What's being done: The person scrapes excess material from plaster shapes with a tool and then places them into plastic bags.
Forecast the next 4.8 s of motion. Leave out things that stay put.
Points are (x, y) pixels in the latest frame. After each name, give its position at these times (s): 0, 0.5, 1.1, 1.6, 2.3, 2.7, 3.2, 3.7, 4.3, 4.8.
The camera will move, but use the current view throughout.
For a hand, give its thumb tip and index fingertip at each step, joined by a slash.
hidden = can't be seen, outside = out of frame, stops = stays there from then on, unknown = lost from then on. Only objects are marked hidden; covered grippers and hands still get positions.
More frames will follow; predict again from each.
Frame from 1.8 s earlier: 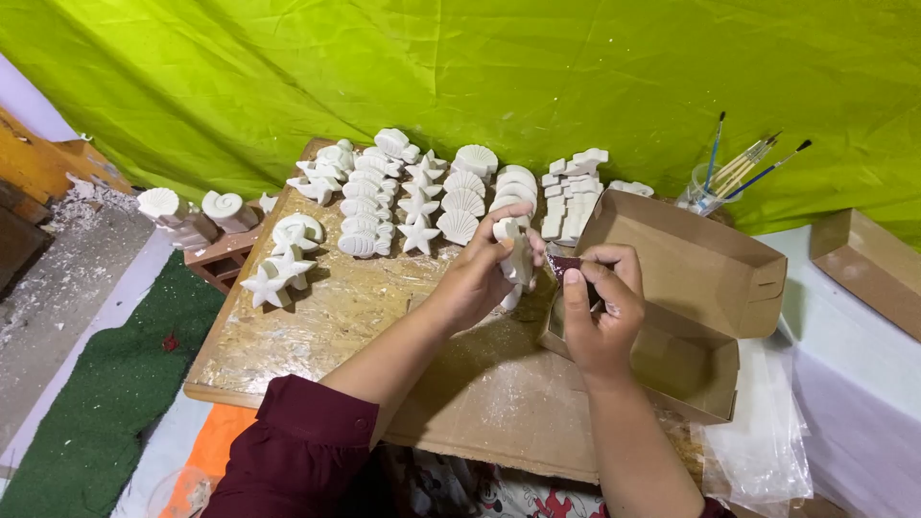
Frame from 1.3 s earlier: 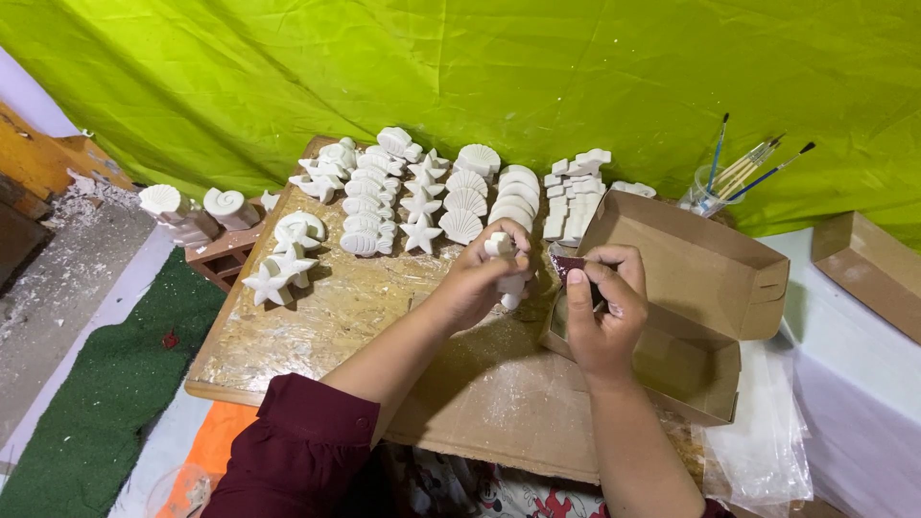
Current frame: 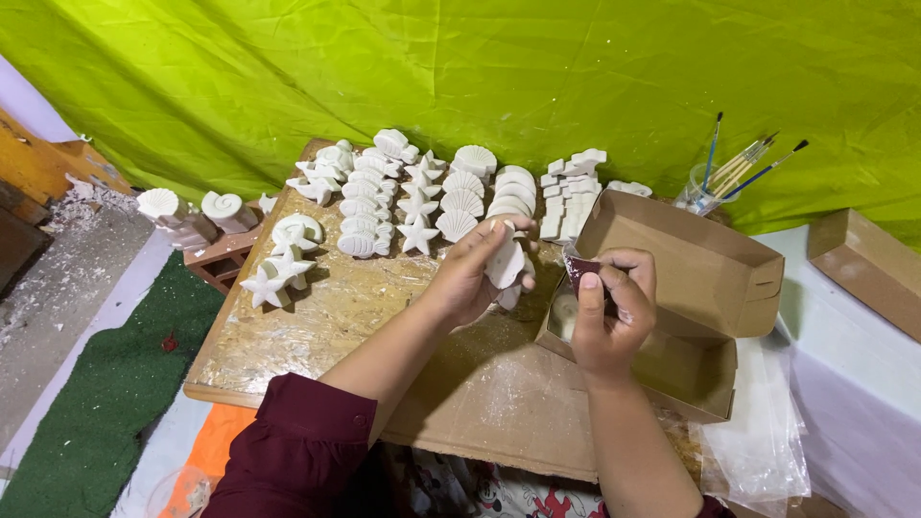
white plaster fish: (504, 258) (521, 265) (515, 263) (513, 260) (499, 245) (496, 257) (493, 241) (489, 231) (501, 228) (515, 240)
maroon sandpaper piece: (581, 270) (566, 270) (552, 267) (542, 269) (554, 262) (554, 262) (558, 263) (555, 263) (563, 258) (548, 259)
left hand: (504, 227)/(526, 226) (532, 285)/(550, 255) (532, 281)/(552, 258) (529, 275)/(548, 249) (516, 245)/(519, 218) (490, 218)/(512, 231) (471, 213)/(507, 208) (488, 228)/(509, 221) (505, 229)/(496, 204) (536, 266)/(521, 207)
right hand: (591, 275)/(582, 285) (567, 275)/(568, 283) (545, 281)/(542, 275) (541, 281)/(543, 282) (557, 272)/(557, 279) (559, 272)/(560, 282) (562, 273)/(563, 282) (560, 272)/(560, 280) (568, 269)/(567, 281) (552, 272)/(553, 283)

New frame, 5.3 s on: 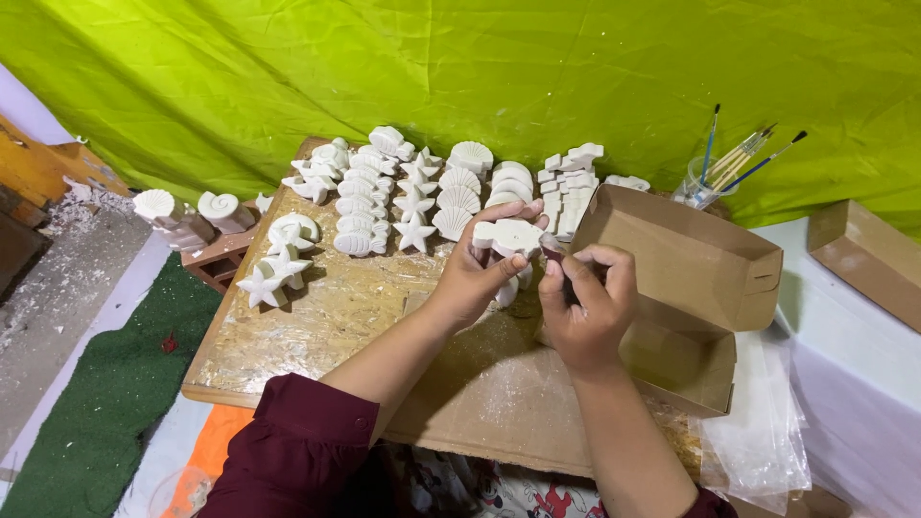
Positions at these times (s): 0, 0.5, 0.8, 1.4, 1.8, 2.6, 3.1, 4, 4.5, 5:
maroon sandpaper piece: (554, 252) (559, 249) (546, 255) (553, 246) (552, 243) (560, 247) (548, 246) (527, 281) stops
left hand: (527, 259)/(517, 205) (529, 255)/(520, 207) (533, 256)/(523, 207) (531, 258)/(518, 209) (524, 255)/(507, 203) (503, 238)/(511, 221) (510, 241)/(509, 220) (510, 229)/(520, 212) (512, 233)/(529, 218) (513, 232)/(532, 221)
right hand: (558, 260)/(558, 264) (564, 260)/(562, 266) (548, 268)/(550, 273) (547, 256)/(550, 253) (549, 254)/(550, 254) (564, 256)/(561, 263) (550, 256)/(551, 263) (507, 290)/(506, 280) (506, 298)/(510, 290) (506, 301)/(501, 290)

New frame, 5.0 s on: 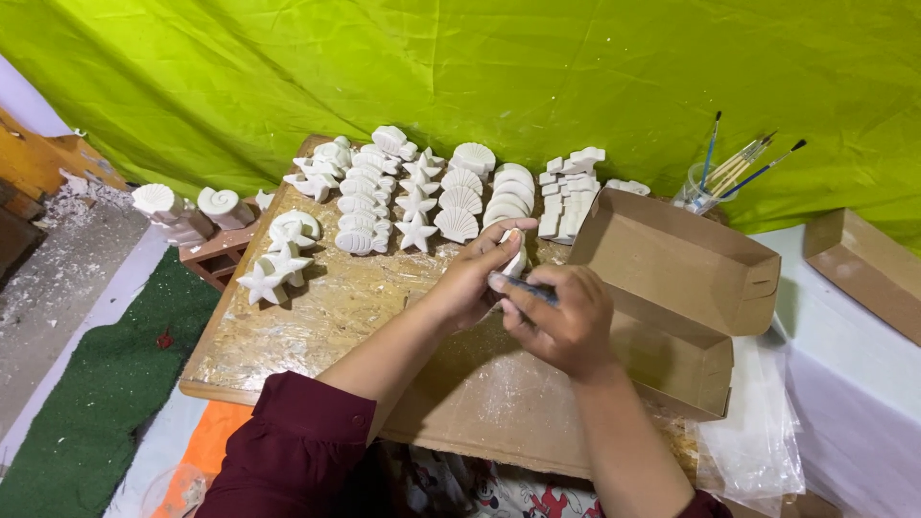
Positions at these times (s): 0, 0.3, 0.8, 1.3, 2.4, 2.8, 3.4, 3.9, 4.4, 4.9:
maroon sandpaper piece: (530, 288) (532, 280) (530, 285) (535, 284) (544, 269) (544, 266) (570, 258) (564, 252) (544, 266) (540, 273)
left hand: (517, 234)/(535, 223) (517, 231)/(534, 220) (519, 242)/(532, 217) (510, 232)/(517, 216) (511, 233)/(514, 221) (511, 231)/(517, 219) (523, 247)/(528, 224) (515, 250)/(524, 220) (517, 253)/(534, 213) (516, 250)/(534, 211)
right hand: (509, 302)/(504, 291) (511, 290)/(510, 277) (508, 296)/(510, 289) (513, 294)/(511, 279) (525, 283)/(527, 268) (527, 277)/(526, 261) (597, 238)/(578, 237) (571, 257)/(566, 267) (527, 277)/(524, 263) (522, 282)/(520, 273)

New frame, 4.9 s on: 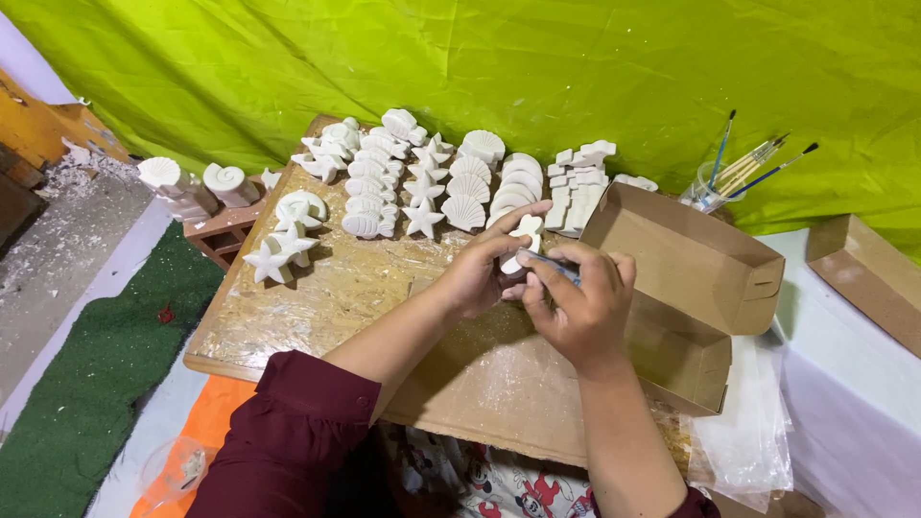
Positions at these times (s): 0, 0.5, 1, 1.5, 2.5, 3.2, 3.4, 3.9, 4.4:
white plaster fish: (522, 243) (523, 243) (523, 244) (524, 245) (517, 259) stops
left hand: (528, 240)/(547, 203) (529, 242)/(546, 204) (527, 245)/(546, 210) (522, 229)/(543, 215) (514, 209)/(549, 232) (519, 216)/(558, 240) (519, 218)/(559, 239) (516, 218)/(560, 236) (510, 215)/(556, 232)
right hand: (532, 272)/(531, 264) (529, 275)/(529, 268) (529, 276)/(530, 271) (524, 278)/(521, 269) (528, 276)/(520, 265) (527, 287)/(517, 278) (546, 268)/(535, 262) (548, 279)/(536, 277) (538, 281)/(529, 277)

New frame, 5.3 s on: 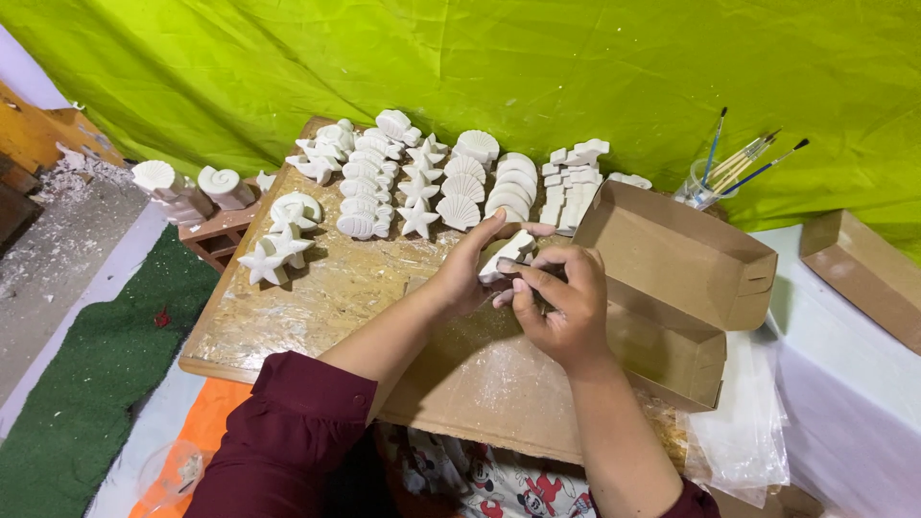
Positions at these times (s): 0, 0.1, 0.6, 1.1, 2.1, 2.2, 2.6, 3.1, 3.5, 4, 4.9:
white plaster fish: (507, 256) (508, 256) (510, 262) (511, 261) (516, 236) (516, 238) (515, 251) (517, 253) (515, 254) stops
maroon sandpaper piece: (522, 268) (524, 267) (524, 265) (521, 271) (573, 249) (572, 249) (572, 251) (541, 266) (546, 250) stops
left hand: (503, 212)/(546, 225) (506, 209)/(545, 225) (512, 214)/(544, 233) (510, 212)/(545, 233) (541, 262)/(537, 208) (535, 259)/(543, 213) (532, 246)/(552, 221) (517, 219)/(550, 215) (511, 214)/(550, 220) (514, 217)/(554, 234) (509, 223)/(548, 236)
right hand: (518, 282)/(512, 276) (522, 279)/(521, 278) (526, 273)/(526, 273) (522, 278)/(519, 278) (585, 252)/(576, 257) (585, 254)/(574, 257) (583, 255)/(572, 256) (534, 272)/(535, 274) (547, 262)/(546, 263) (553, 260)/(551, 258) (547, 265)/(547, 264)

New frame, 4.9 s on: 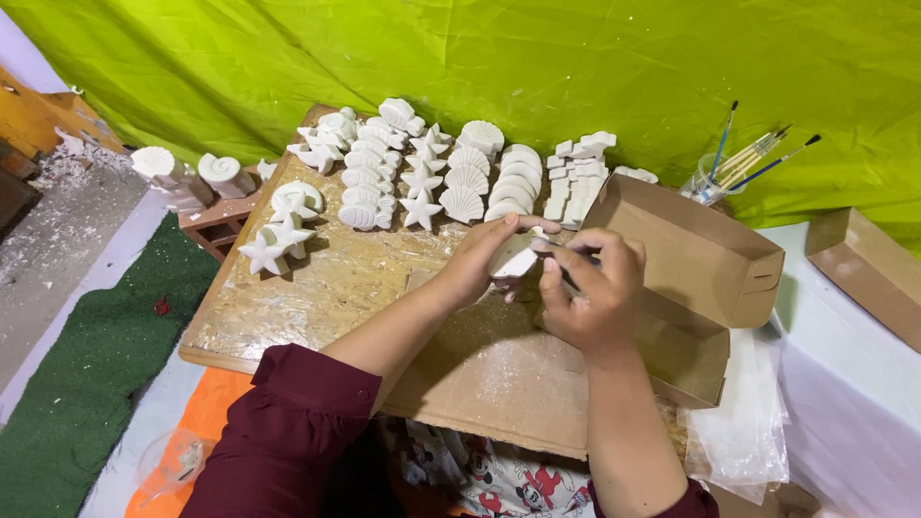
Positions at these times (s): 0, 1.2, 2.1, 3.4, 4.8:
white plaster fish: (518, 255) (522, 269) (512, 231) stops
maroon sandpaper piece: (551, 248) (561, 250) (507, 289) (495, 317) (495, 317)
left hand: (514, 217)/(553, 230) (511, 219)/(550, 243) (483, 198)/(526, 184) (496, 229)/(525, 196) (479, 232)/(520, 190)
right hand: (552, 260)/(552, 258) (569, 262)/(566, 261) (504, 303)/(518, 304) (534, 279)/(552, 212) (504, 301)/(498, 260)

